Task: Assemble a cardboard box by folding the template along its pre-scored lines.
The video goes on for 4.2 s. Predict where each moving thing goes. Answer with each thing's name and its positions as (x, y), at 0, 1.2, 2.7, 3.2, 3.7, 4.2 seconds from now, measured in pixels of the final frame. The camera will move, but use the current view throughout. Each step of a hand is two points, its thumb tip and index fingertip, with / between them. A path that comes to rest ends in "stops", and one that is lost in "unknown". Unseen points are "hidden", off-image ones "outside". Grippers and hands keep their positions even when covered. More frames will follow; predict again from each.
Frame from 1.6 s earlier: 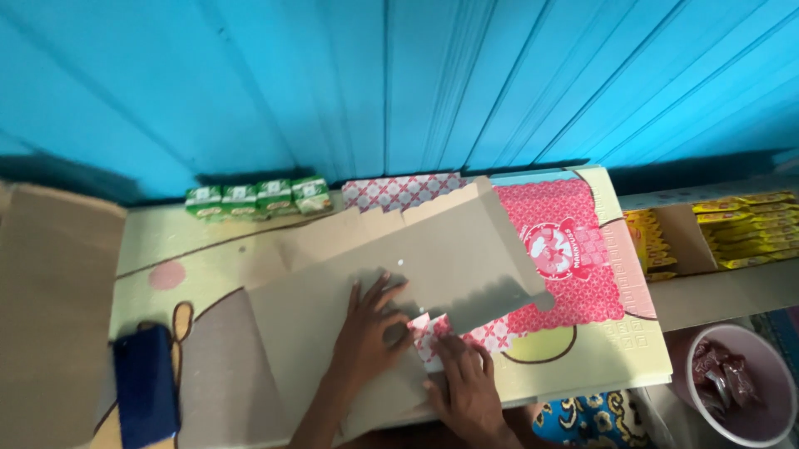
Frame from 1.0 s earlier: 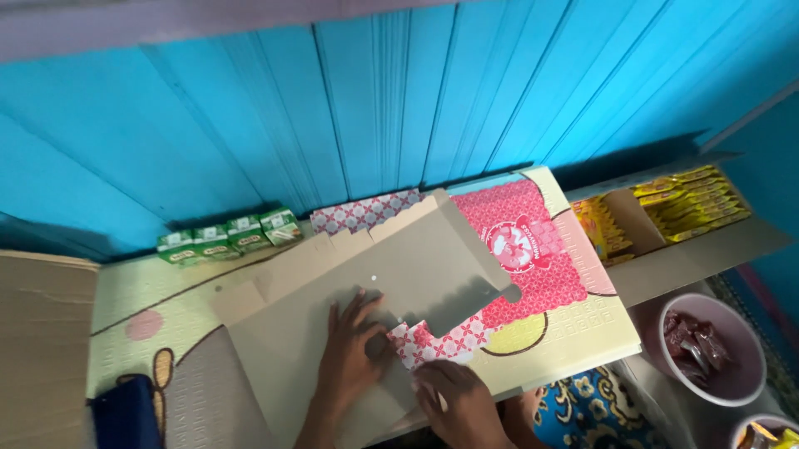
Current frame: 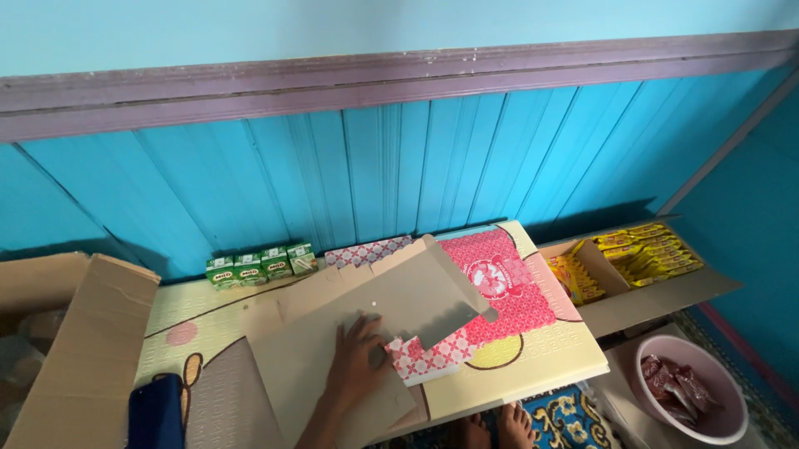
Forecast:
left hand: (391, 354)/(384, 353) (419, 341)/(407, 347) stops
right hand: (494, 407)/(515, 398) (441, 353)/(456, 380) (432, 346)/(440, 375) (427, 355)/(439, 381) stops

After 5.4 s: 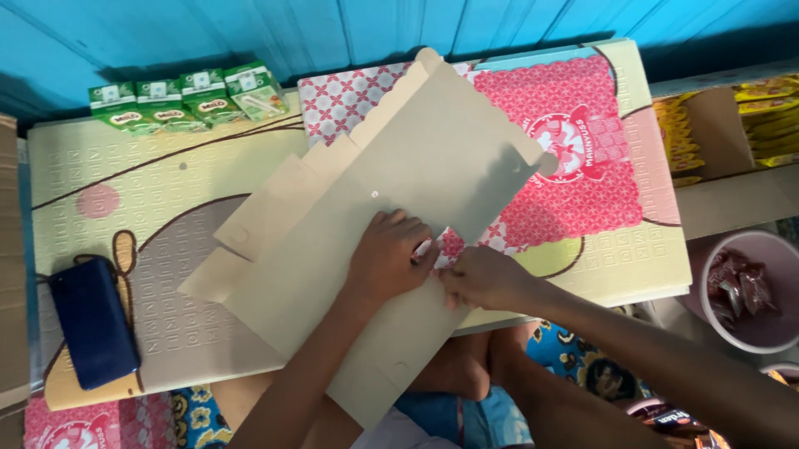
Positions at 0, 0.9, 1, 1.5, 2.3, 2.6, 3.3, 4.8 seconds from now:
flat cardboard box template: (386, 221) (397, 213) (393, 210) stops
left hand: (436, 247)/(421, 252) (507, 203)/(480, 193) (510, 201)/(475, 194) (484, 182)/(473, 187) (489, 185)/(478, 186) (485, 181)/(477, 183) (483, 183)/(474, 183) (486, 175)/(468, 184)
right hand: (438, 279)/(451, 305) (501, 248)/(500, 221) (497, 245)/(495, 219) (504, 214)/(516, 173) (503, 207)/(509, 178) (503, 207)/(507, 182) (500, 208)/(502, 192) (488, 232)/(478, 220)

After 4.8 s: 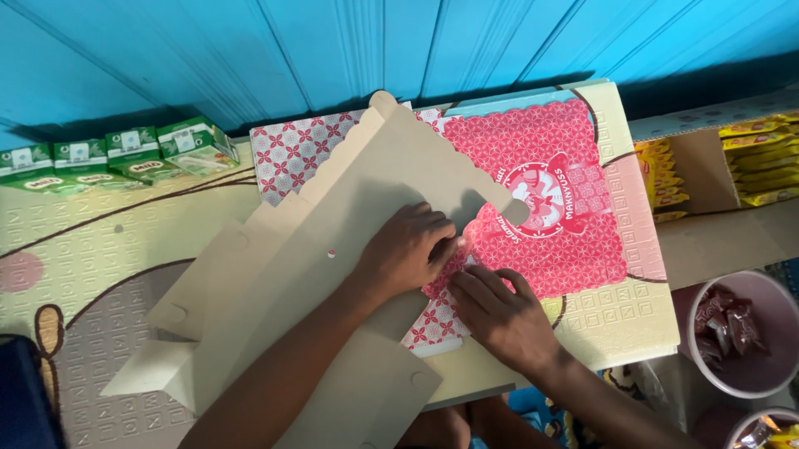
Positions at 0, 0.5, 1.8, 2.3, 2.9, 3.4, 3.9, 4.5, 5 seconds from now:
flat cardboard box template: (351, 276) (351, 274) (352, 277) (351, 276) (354, 277) (348, 282) (343, 293) stops
left hand: (459, 238)/(439, 248) (453, 237)/(438, 248) (459, 244)/(445, 246) (460, 241)/(446, 245) (461, 242)/(445, 248) (467, 245)/(439, 252) (428, 302)/(398, 303) (390, 308)/(379, 310) (386, 305)/(370, 317)
right hand: (462, 301)/(451, 287) (453, 312)/(439, 300) (474, 271)/(470, 261) (481, 252)/(483, 244) (492, 240)/(492, 231) (452, 351)/(440, 333) (438, 344)/(419, 332) (436, 341)/(417, 338) (444, 358)/(400, 352)

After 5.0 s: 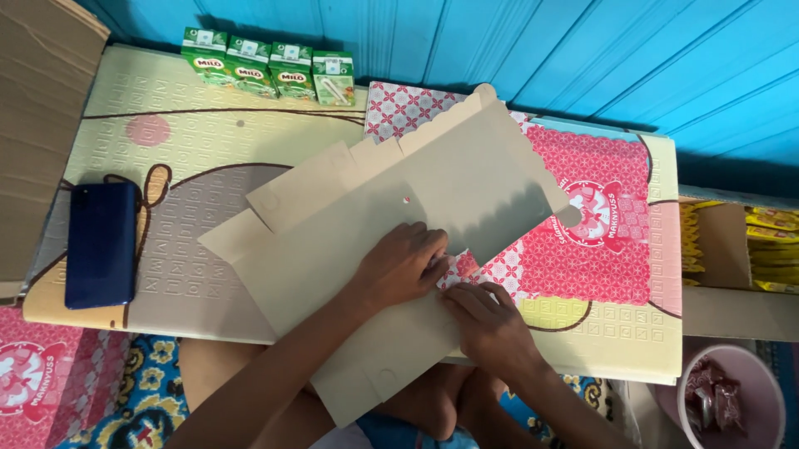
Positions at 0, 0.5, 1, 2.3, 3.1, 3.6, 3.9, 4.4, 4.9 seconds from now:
left hand: (443, 254)/(428, 259) (443, 255)/(429, 259) (440, 255)/(430, 259) (453, 257)/(440, 256) stops
right hand: (478, 316)/(442, 299) (486, 297)/(456, 287) (494, 295)/(464, 280) (475, 302)/(452, 292) (480, 300)/(459, 287) (478, 303)/(457, 291) (483, 295)/(461, 287) (483, 294)/(465, 286) (483, 290)/(469, 287)

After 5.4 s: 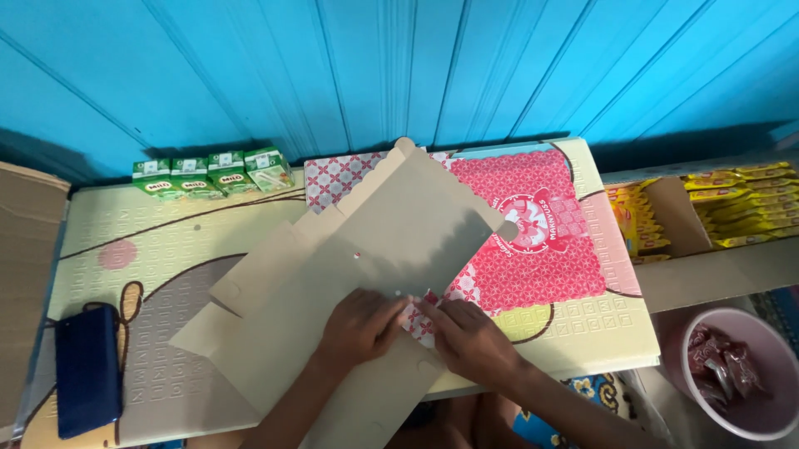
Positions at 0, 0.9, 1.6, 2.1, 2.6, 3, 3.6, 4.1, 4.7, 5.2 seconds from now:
flat cardboard box template: (368, 282) (370, 317) (467, 301) (481, 282) (486, 278) (487, 274) (489, 256) (484, 259) (479, 267) (476, 270)
left hand: (403, 313)/(407, 300) (392, 402)/(372, 362) (440, 435)/(439, 427) (443, 426)/(449, 413) (461, 362)/(463, 318) (478, 282)/(481, 244) (484, 265)/(485, 233) (482, 260)/(484, 226) (472, 264)/(476, 255) (424, 270)/(430, 244)
right hand: (439, 329)/(418, 300) (457, 335)/(454, 334) (522, 240)/(501, 236) (500, 218)/(476, 211) (481, 228)/(463, 217) (495, 209)/(481, 188) (486, 212)/(476, 202) (488, 230)/(473, 222) (475, 230)/(457, 209) (423, 225)/(429, 227)

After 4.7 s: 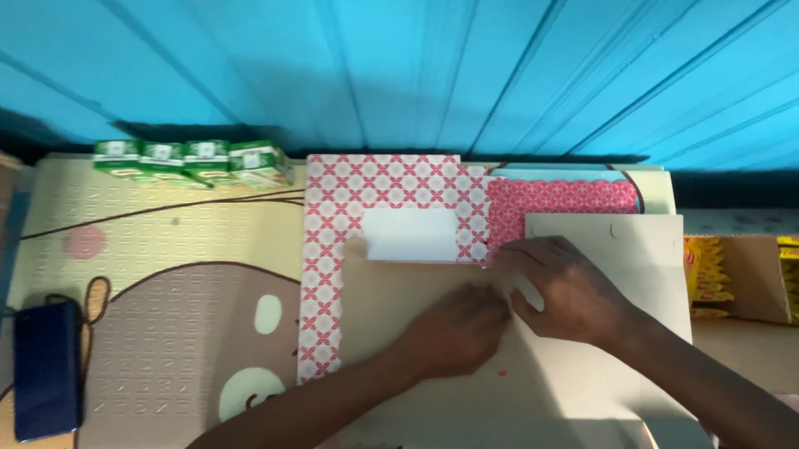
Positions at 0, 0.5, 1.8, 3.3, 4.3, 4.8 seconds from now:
flat cardboard box template: (506, 339) (502, 344) (505, 336) (511, 352) stops
left hand: (498, 333)/(505, 321) (436, 327)/(450, 296) (421, 302)/(416, 297) (418, 280)/(424, 264) (420, 284)/(430, 261) (425, 287)/(437, 260)
right hand: (509, 289)/(492, 259) (445, 270)/(451, 272) (417, 276)/(402, 270) (469, 285)/(464, 278) (447, 291)/(444, 282) (507, 305)/(497, 284)

